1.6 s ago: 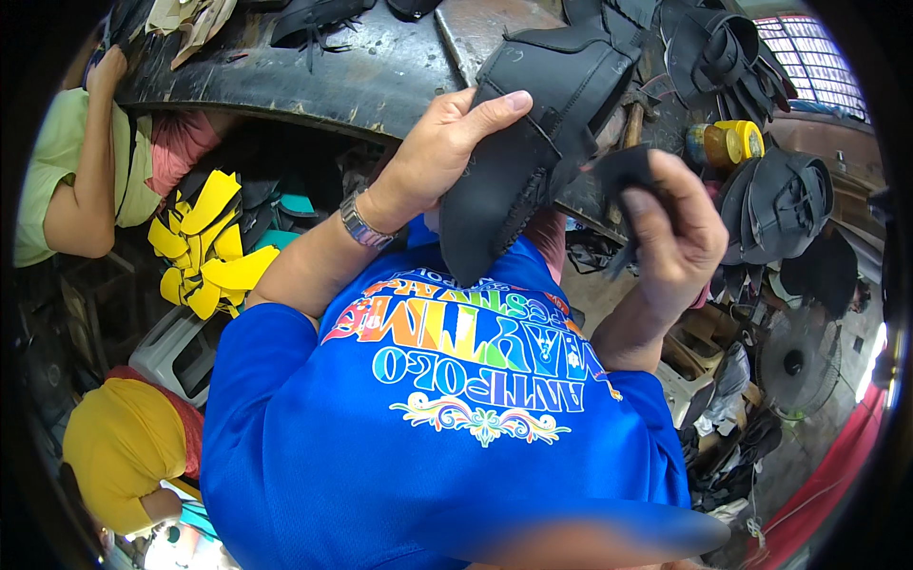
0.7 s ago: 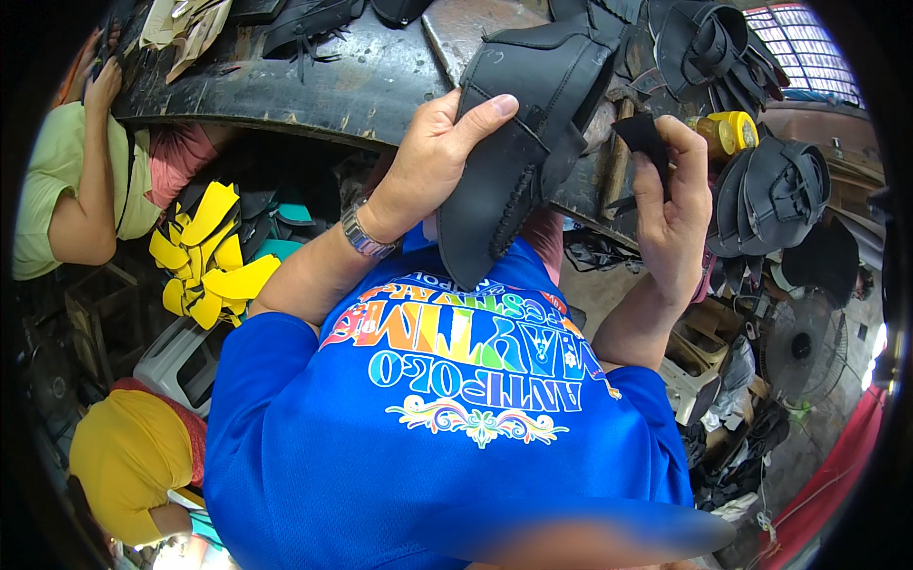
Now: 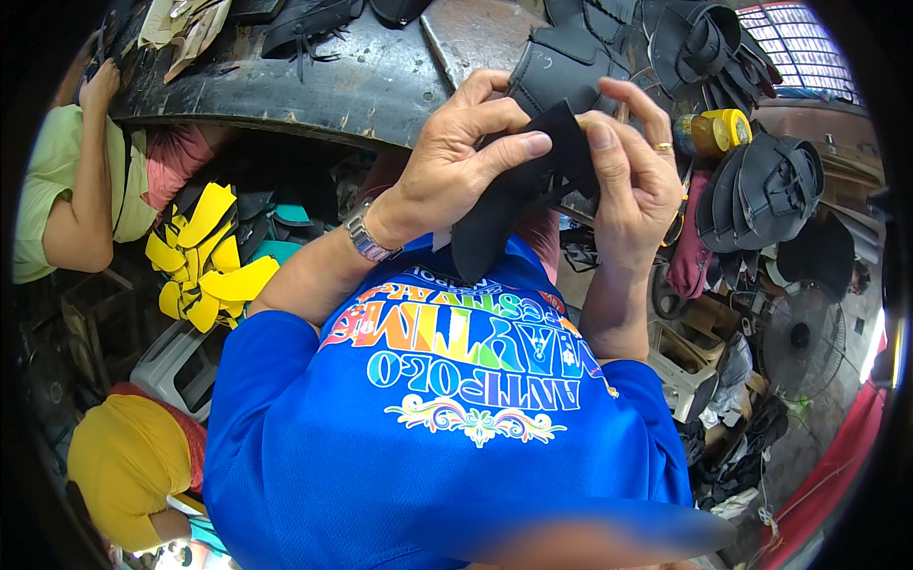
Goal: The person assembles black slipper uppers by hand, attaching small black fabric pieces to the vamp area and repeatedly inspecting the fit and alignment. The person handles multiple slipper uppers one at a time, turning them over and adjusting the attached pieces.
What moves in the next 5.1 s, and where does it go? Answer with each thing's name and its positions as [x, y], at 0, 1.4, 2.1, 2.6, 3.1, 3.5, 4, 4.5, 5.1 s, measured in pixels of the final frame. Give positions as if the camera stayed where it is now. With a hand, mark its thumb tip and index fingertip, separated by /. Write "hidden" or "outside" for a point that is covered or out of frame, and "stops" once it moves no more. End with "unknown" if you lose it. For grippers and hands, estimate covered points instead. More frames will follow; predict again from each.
black slipper upper: [521, 164] [509, 164] [501, 147] [495, 146] [493, 145] [496, 149] [489, 148] [486, 148] [482, 154]
black tasseled strap: [568, 147] [548, 152] [554, 151] [535, 150] [531, 149] [529, 156] [523, 153] [520, 150] [523, 142]
left hand: [537, 153]/[534, 143] [511, 154]/[512, 136] [499, 110]/[517, 118] [499, 111]/[517, 109] [495, 105]/[515, 106] [508, 125]/[511, 113] [505, 124]/[507, 110] [499, 117]/[509, 107] [500, 109]/[510, 106]
right hand: [590, 131]/[590, 115] [551, 154]/[563, 109] [557, 153]/[596, 84] [536, 139]/[571, 80] [533, 132]/[563, 70] [533, 132]/[556, 72] [528, 128]/[548, 67] [521, 131]/[540, 70] [525, 155]/[519, 134]

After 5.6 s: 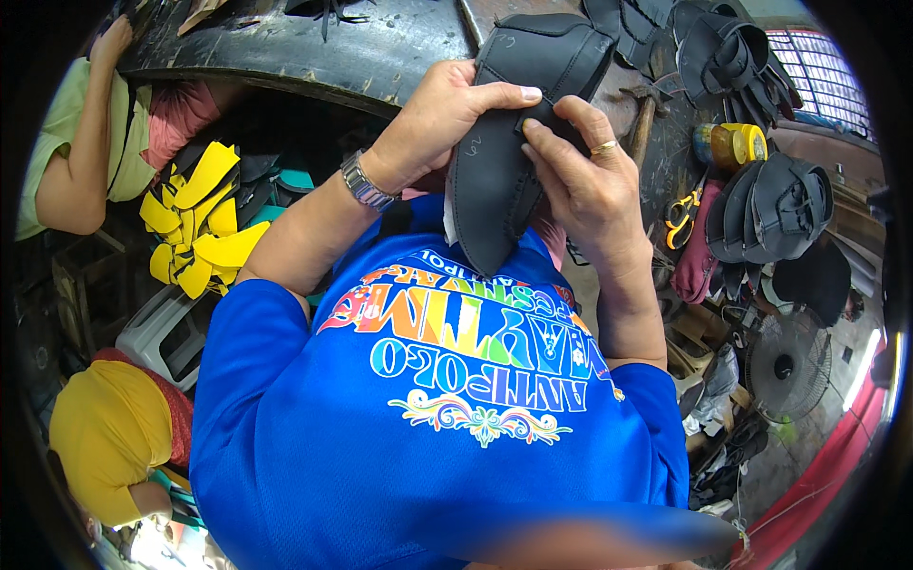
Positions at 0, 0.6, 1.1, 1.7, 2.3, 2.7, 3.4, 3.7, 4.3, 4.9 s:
black slipper upper: [509, 137] [500, 129] [478, 122] [492, 132] [493, 134] [494, 136] [490, 138] [486, 138] [498, 133] [487, 139]
black tasseled strap: [549, 128] [547, 132] [513, 124] [532, 133] [532, 138] [530, 136] [522, 139] [515, 138] [525, 138] [514, 144]
left hand: [534, 90]/[538, 89] [501, 101]/[508, 88] [464, 94]/[475, 83] [470, 64]/[495, 85] [484, 78]/[499, 94] [492, 90]/[503, 97] [491, 114]/[501, 101] [488, 117]/[498, 103] [494, 89]/[507, 101] [474, 112]/[487, 99]
right hand: [536, 149]/[532, 125] [565, 139]/[588, 104] [541, 132]/[547, 100] [557, 138]/[560, 96] [539, 133]/[529, 148] [541, 126]/[539, 137] [528, 135]/[539, 138] [520, 137]/[532, 135] [526, 129]/[527, 99] [529, 145]/[581, 78]

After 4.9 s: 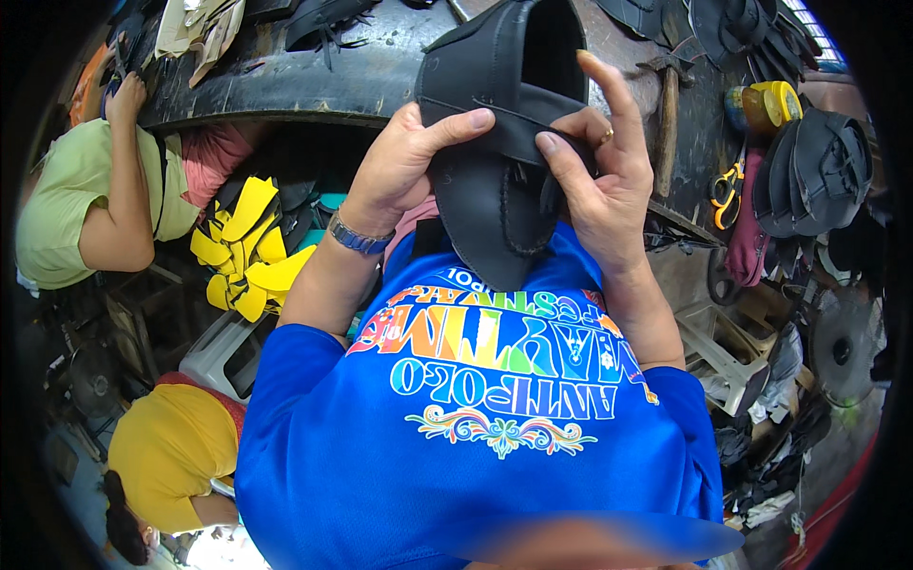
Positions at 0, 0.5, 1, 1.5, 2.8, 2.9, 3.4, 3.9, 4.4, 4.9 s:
black slipper upper: [502, 142] [494, 144] [495, 149] [488, 158] [499, 145] [495, 144] [499, 145] [515, 152] [513, 145] [513, 139]
black tasseled strap: [531, 142] [507, 134] [498, 135] [495, 156] [493, 146] [490, 145] [493, 148] [498, 157] [487, 155] [491, 148]
left hand: [483, 117]/[496, 100] [458, 107]/[477, 99] [437, 81]/[452, 18] [487, 91]/[477, 89] [516, 94]/[511, 94] [510, 90]/[509, 87] [515, 129]/[514, 106] [504, 145]/[492, 137] [493, 143]/[478, 137] [505, 137]/[492, 128]
right hand: [546, 141]/[583, 61] [529, 131]/[537, 70] [514, 147]/[525, 77] [531, 154]/[547, 86] [542, 132]/[569, 72] [539, 133]/[563, 78] [544, 127]/[574, 83] [570, 135]/[541, 101] [536, 141]/[525, 109] [555, 126]/[527, 106]

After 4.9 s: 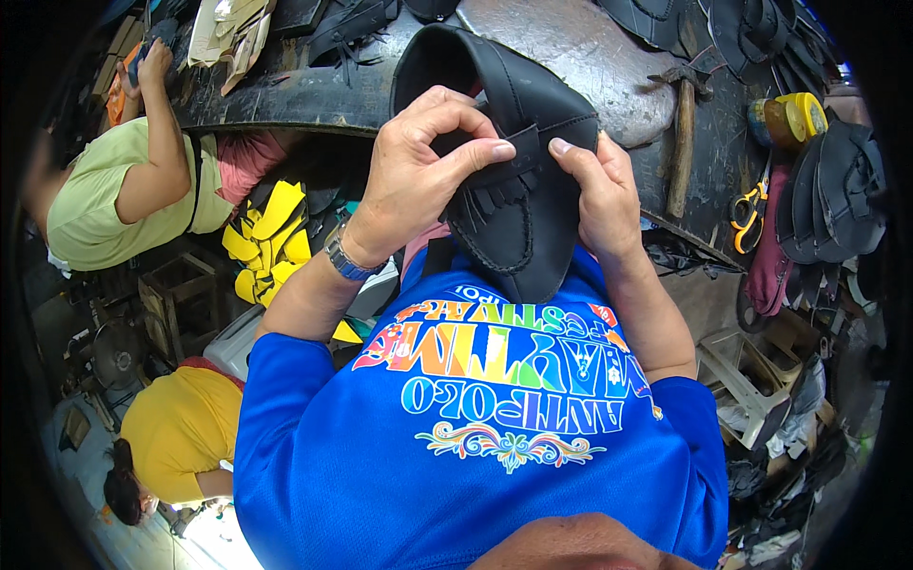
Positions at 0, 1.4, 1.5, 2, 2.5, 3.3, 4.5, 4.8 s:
black slipper upper: [514, 157] [507, 162] [508, 163] [513, 168] [511, 170] [523, 178] [532, 178] [533, 180]
black tasseled strap: [492, 165] [489, 168] [488, 169] [493, 172] [497, 156] [511, 147] [524, 138] [527, 144]
left hand: [505, 155]/[492, 145] [515, 139]/[474, 101] [517, 137]/[479, 96] [520, 144]/[474, 96] [511, 172]/[504, 129] [518, 163]/[518, 151] [528, 163]/[529, 153] [527, 174]/[533, 162]
right hand: [557, 143]/[531, 123] [548, 136]/[519, 124] [549, 136]/[520, 125] [555, 133]/[526, 121] [545, 164]/[529, 132] [554, 175]/[538, 137] [569, 171]/[546, 142] [567, 172]/[547, 143]

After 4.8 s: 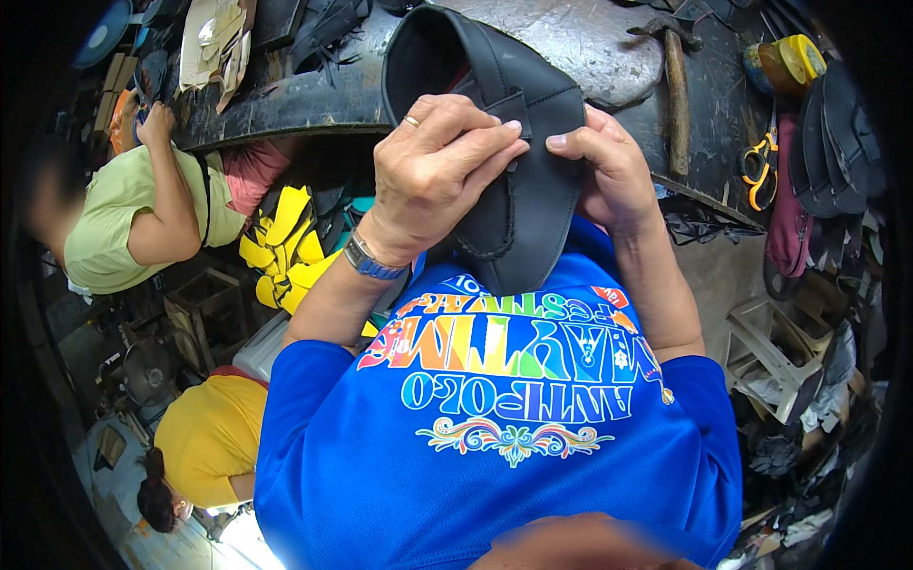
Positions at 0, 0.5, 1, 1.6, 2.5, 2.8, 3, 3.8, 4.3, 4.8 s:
black slipper upper: [516, 150] [511, 150] [507, 146] [501, 143] [529, 119] [548, 126] [548, 123] [504, 102] [509, 110] [511, 118]
black tasseled strap: [505, 114] [501, 116] [502, 117] [476, 143] [527, 124] [573, 129] [576, 125] [529, 110] [535, 118] [539, 122]
left hand: [509, 144]/[511, 130] [504, 147]/[506, 130] [502, 136]/[489, 129] [496, 112]/[475, 103] [449, 124]/[476, 99] [495, 129]/[506, 91] [505, 125]/[510, 85] [464, 81]/[512, 86] [485, 81]/[524, 85] [461, 71]/[513, 75]
right hand: [551, 137]/[528, 111] [560, 131]/[535, 110] [521, 127]/[514, 110] [521, 120]/[516, 103] [601, 107]/[577, 73] [638, 116]/[605, 87] [643, 116]/[608, 89] [531, 112]/[547, 8] [531, 98]/[532, 5] [520, 148]/[499, 60]

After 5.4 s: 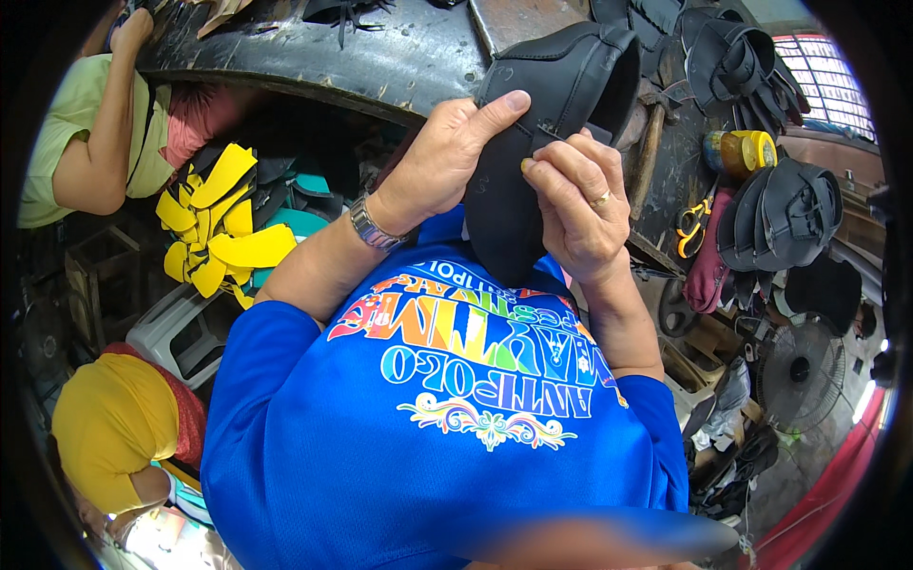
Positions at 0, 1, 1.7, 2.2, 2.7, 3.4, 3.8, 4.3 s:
black slipper upper: [531, 142] [535, 154] [532, 164] [536, 142] [534, 122] [550, 141] [538, 158] [542, 162]
black tasseled strap: [548, 145] [561, 176] [556, 185] [552, 157] [544, 119] [576, 159] [560, 173] [568, 170]
left hand: [512, 94]/[535, 136] [490, 142]/[510, 108] [519, 175]/[530, 143] [489, 125]/[505, 96] [472, 85]/[491, 65] [514, 125]/[530, 98] [524, 146]/[534, 120] [524, 150]/[538, 133]
right hand: [532, 179]/[531, 165] [626, 156]/[638, 111] [579, 156]/[576, 144] [629, 152]/[672, 111] [611, 146]/[585, 109] [637, 141]/[695, 108] [579, 173]/[574, 157] [588, 146]/[591, 119]

